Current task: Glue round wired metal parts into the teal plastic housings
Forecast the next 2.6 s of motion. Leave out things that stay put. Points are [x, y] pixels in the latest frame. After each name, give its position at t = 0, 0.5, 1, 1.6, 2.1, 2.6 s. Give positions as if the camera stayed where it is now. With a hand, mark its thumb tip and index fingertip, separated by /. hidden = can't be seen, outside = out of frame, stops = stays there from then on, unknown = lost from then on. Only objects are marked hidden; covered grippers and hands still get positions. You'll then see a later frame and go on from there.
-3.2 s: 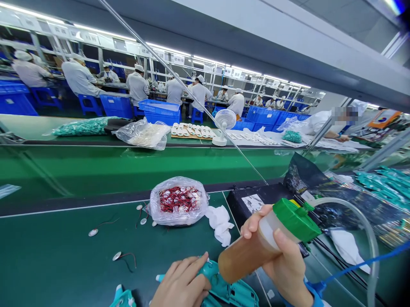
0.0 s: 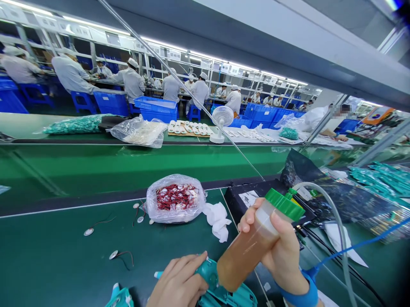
right hand: [271, 215]/[257, 207] [267, 218]/[256, 208] [268, 219]/[255, 209] [269, 220]/[255, 210] [271, 224]/[256, 212] [272, 225]/[256, 213]

